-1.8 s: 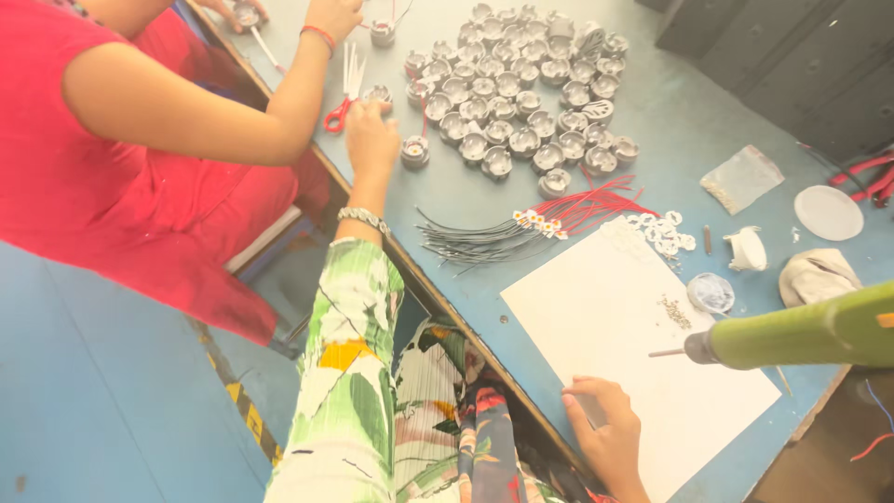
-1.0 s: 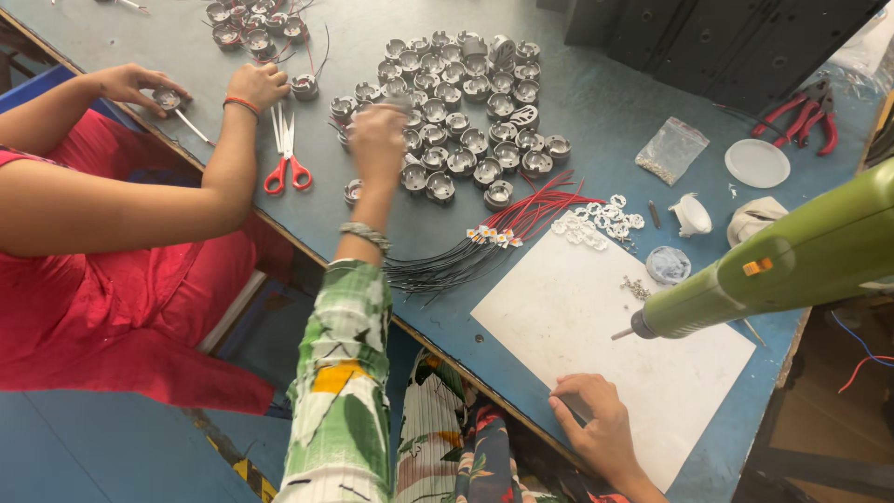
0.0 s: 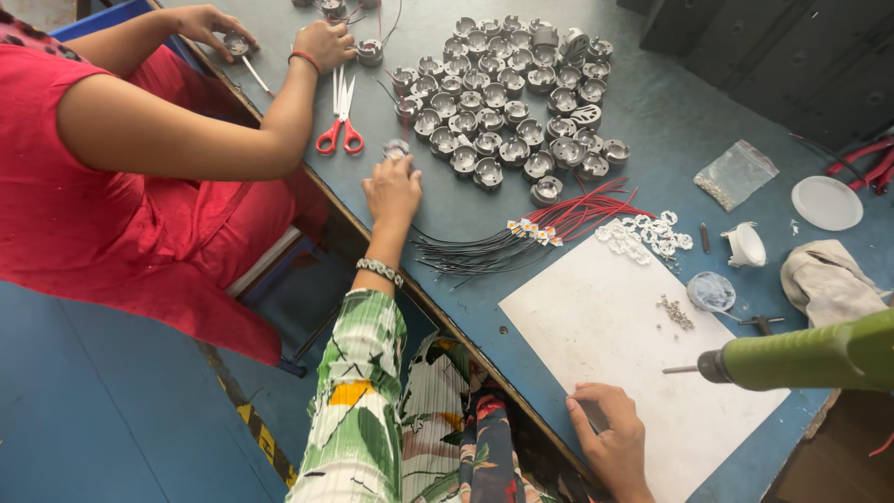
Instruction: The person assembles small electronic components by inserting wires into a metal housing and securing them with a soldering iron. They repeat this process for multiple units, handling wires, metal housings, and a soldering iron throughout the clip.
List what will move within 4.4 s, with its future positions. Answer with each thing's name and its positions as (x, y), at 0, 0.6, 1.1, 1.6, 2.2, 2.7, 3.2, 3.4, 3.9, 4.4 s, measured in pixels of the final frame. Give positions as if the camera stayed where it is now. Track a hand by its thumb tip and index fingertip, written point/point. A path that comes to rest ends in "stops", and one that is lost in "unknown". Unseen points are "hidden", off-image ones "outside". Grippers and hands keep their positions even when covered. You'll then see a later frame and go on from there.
grey metal housing: (546, 190) (546, 190) (561, 195) (580, 223) (597, 346) (587, 344) (624, 371) stops
LED chip with red and black wires: hidden hidden hidden hidden hidden hidden hidden hidden (499, 195) (554, 408)
left hand: (418, 174)/(409, 158) (461, 235)/(459, 221) (551, 212)/(557, 195) (554, 237)/(573, 232) (588, 336)/(606, 328) (572, 338)/(581, 325) (565, 256)/(562, 248) (550, 239)/(541, 233) (481, 185)/(488, 178) (563, 411)/(560, 403)
right hand: (572, 403)/(576, 396) (583, 413)/(581, 408) (582, 403)/(585, 398) (589, 405)/(600, 387) (587, 382)/(634, 354) (574, 372)/(614, 339) (604, 393)/(650, 365) (605, 393)/(648, 365) (605, 397)/(648, 368) (671, 417)/(636, 402)

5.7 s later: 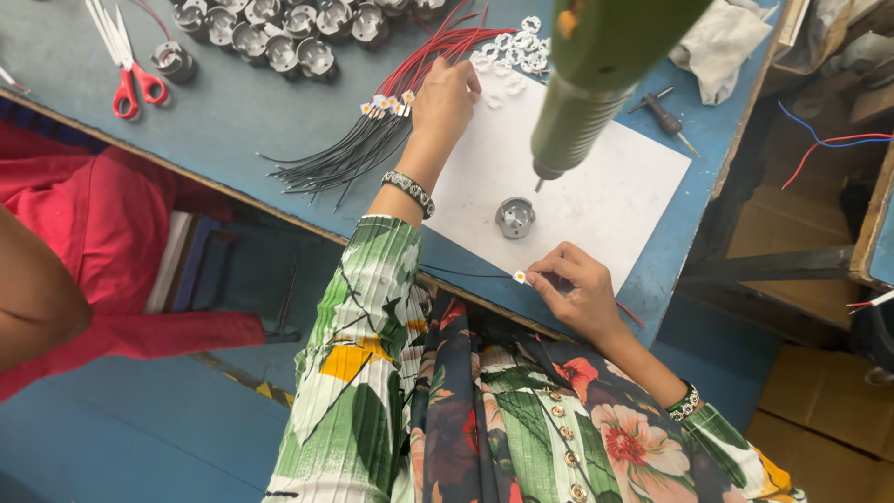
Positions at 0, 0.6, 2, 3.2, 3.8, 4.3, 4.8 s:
LED chip with red and black wires: (520, 277) (527, 267) (526, 268) (525, 270) (508, 287) (508, 295) (510, 311)
white plastic ring holder: hidden (462, 93) hidden (506, 282) (501, 289) (504, 297) (506, 312)
left hand: (471, 98)/(472, 91) (465, 113)/(458, 100) (470, 95)/(458, 79) (504, 287)/(505, 280) (501, 291)/(499, 279) (505, 300)/(504, 285) (503, 310)/(507, 301)
right hand: (530, 276)/(531, 273) (550, 269)/(547, 262) (548, 261)/(542, 262) (540, 272)/(540, 269) (524, 285)/(526, 287) (522, 296)/(525, 292) (529, 319)/(529, 313)

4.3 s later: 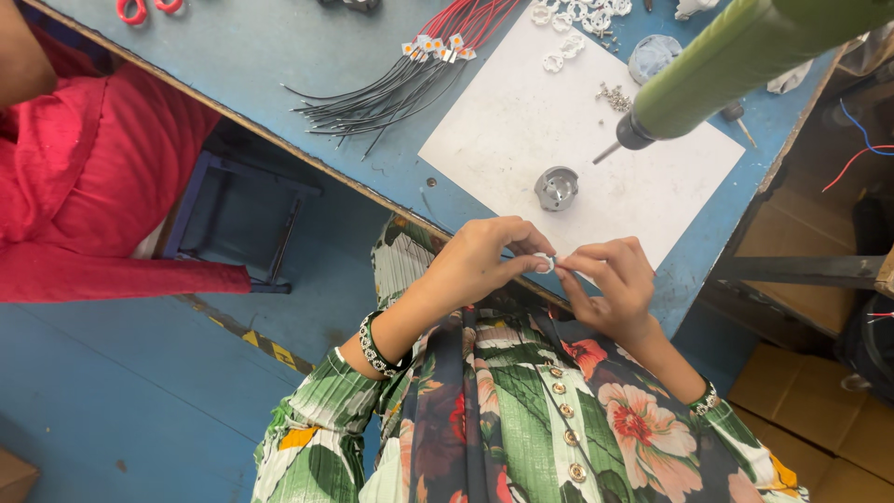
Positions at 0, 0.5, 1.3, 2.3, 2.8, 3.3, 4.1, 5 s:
LED chip with red and black wires: (548, 261) (550, 277) (566, 308) (573, 322) (576, 331) (581, 327) (585, 332) (595, 326)
white plastic ring holder: (543, 263) (546, 277) (566, 308) (573, 322) (576, 331) (581, 328) (585, 334) (595, 326)
left hand: (546, 265)/(545, 250) (546, 274)/(551, 265) (544, 305)/(549, 298) (555, 325)/(558, 312) (561, 334)/(548, 329) (565, 329)/(577, 317) (573, 330)/(581, 324) (578, 326)/(589, 321)
right hand: (561, 264)/(567, 259) (566, 288)/(569, 281) (577, 304)/(579, 306) (567, 327)/(581, 316) (576, 338)/(586, 327) (585, 328)/(586, 324) (586, 334)/(591, 328) (703, 69)/(719, 61)

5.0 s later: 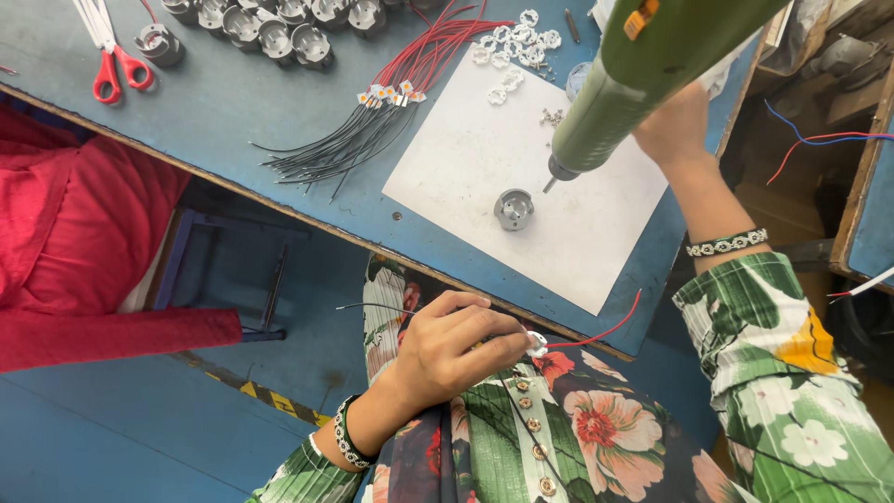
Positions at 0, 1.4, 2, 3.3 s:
LED chip with red and black wires: (535, 344) (528, 342) (527, 341) (504, 323)
white plastic ring holder: (535, 344) (528, 342) (527, 341) (506, 328)
left hand: (521, 345)/(528, 340) (520, 346)/(517, 334) (520, 345)/(516, 336) (497, 330)/(491, 319)
right hand: (618, 90)/(630, 82) (640, 67)/(653, 75) (644, 62)/(662, 45) (572, 305)/(569, 297)

